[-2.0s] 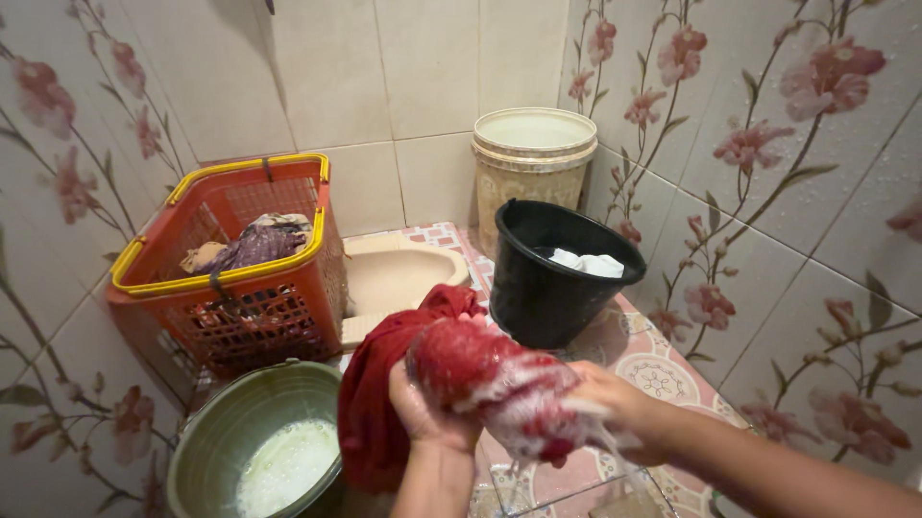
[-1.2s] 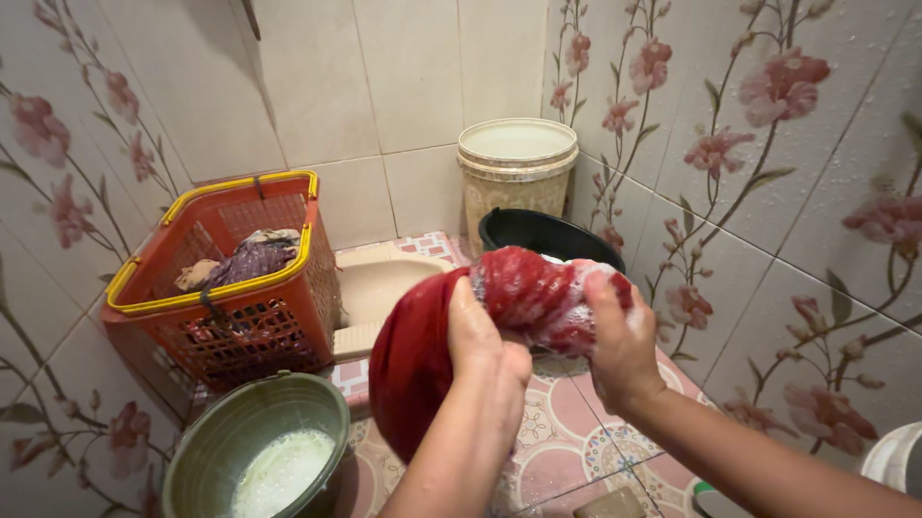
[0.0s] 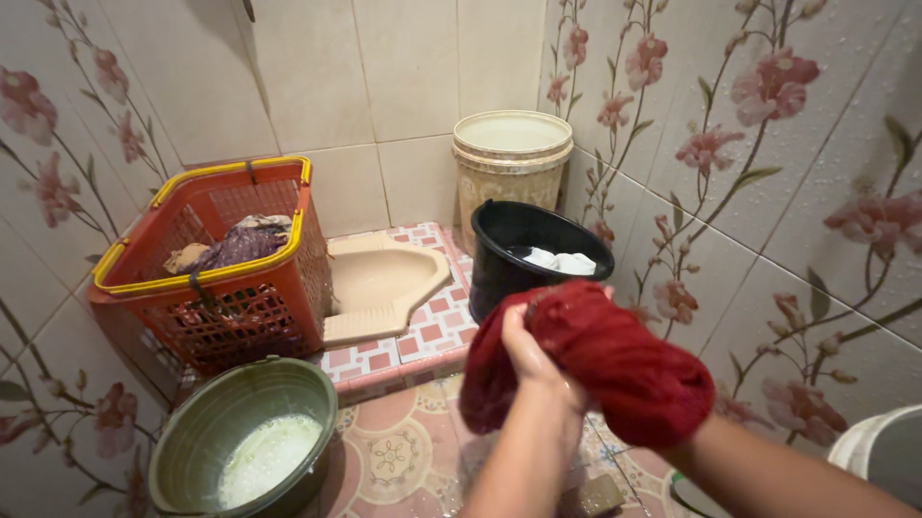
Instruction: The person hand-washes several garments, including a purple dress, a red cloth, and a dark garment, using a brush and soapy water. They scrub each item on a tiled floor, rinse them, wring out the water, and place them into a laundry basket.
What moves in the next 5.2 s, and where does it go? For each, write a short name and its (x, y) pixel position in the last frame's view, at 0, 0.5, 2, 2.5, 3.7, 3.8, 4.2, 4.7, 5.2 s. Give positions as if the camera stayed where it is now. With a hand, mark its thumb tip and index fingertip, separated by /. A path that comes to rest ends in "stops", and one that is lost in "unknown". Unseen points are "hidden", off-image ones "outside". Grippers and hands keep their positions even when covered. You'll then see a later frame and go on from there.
red cloth: (591, 357) (589, 332) (564, 284) (548, 326) (440, 318) (456, 301) (519, 238) (485, 300) (445, 334)
left hand: (524, 308)/(573, 286) (629, 355)/(539, 283) (498, 255)/(543, 271) (566, 318)/(529, 275) (345, 319)/(392, 303) (372, 298)/(376, 284) (508, 295)/(503, 263) (544, 397)/(544, 395) (397, 364)/(397, 328)
right hand: (604, 295)/(539, 323) (614, 242)/(613, 230) (683, 222)/(607, 203) (588, 225)/(586, 213) (478, 303)/(481, 269) (498, 265)/(505, 238) (535, 201)/(541, 187) (483, 247)/(497, 239) (449, 279)/(461, 263)

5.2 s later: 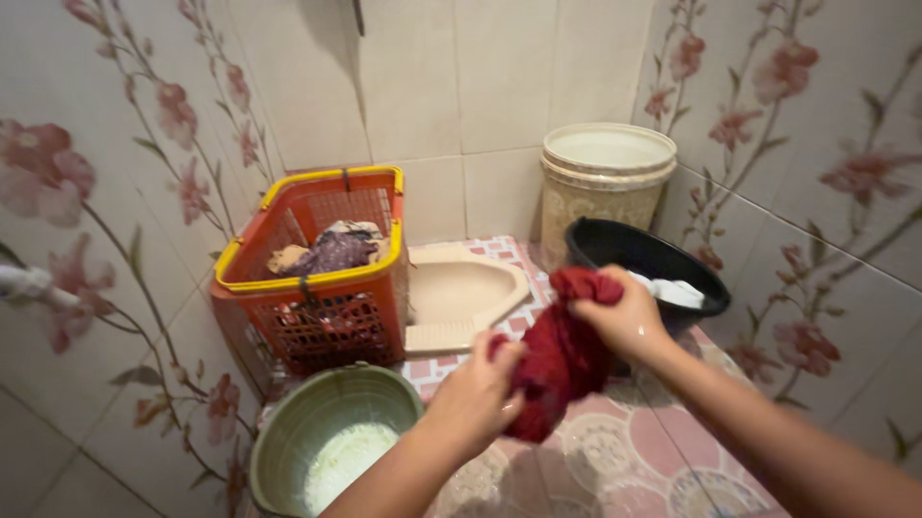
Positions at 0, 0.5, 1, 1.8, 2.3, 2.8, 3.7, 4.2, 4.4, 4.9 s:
red cloth: (555, 357) (315, 140) (335, 220) stops
dark navy garment: hidden hidden hidden outside outside outside (612, 328) (546, 399) (567, 404) (566, 428)
left hand: (520, 391)/(521, 351) (249, 142)/(191, 111) (479, 278)/(485, 271) outside outside outside (522, 224)/(519, 235) (422, 288)/(423, 301) (430, 295)/(432, 308) (561, 348)/(560, 335)
right hand: (571, 301)/(583, 284) (376, 186)/(332, 89) (533, 301)/(509, 263) outside outside outside (753, 224)/(743, 206) (728, 283)/(733, 295) (728, 270)/(718, 286) (625, 377)/(615, 314)

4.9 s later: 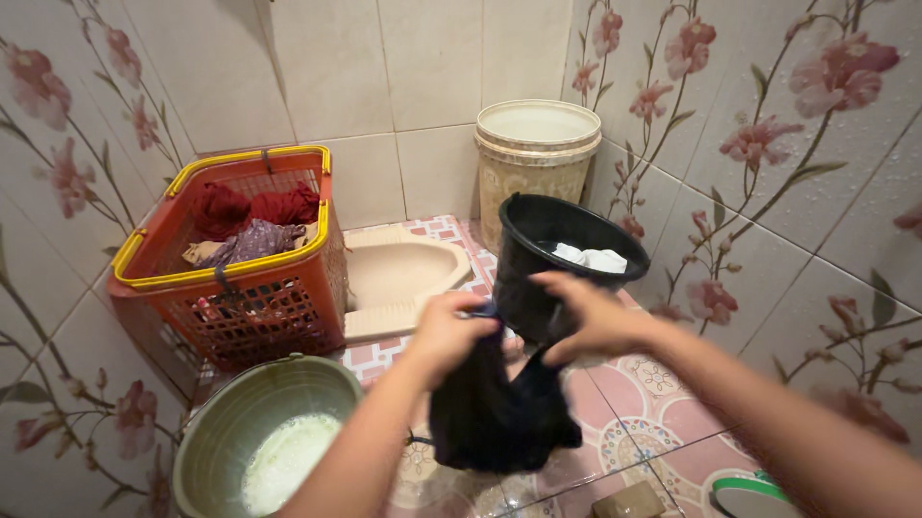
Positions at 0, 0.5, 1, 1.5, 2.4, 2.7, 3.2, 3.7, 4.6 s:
dark navy garment: (497, 403) (497, 328) (484, 395) (514, 387) (520, 407) (550, 359) (603, 267) (531, 422) (505, 447)
wooden scrub brush: (628, 504) (628, 504) (628, 504) (628, 504) hidden hidden hidden hidden (447, 381)
left hand: (490, 324)/(490, 311) (508, 411)/(470, 381) (482, 328)/(478, 317) (484, 329)/(511, 343) (450, 375)/(422, 357) (450, 272)/(397, 251) (511, 179)/(487, 154) (417, 416)/(442, 441) (413, 423)/(416, 417)
right hand: (554, 348)/(543, 287) (514, 202)/(503, 201) (547, 302)/(524, 278) (527, 209)/(532, 220) (646, 306)/(642, 297) (718, 217)/(692, 200) (805, 135)/(789, 109) (509, 516)/(481, 496) (469, 412)/(469, 375)

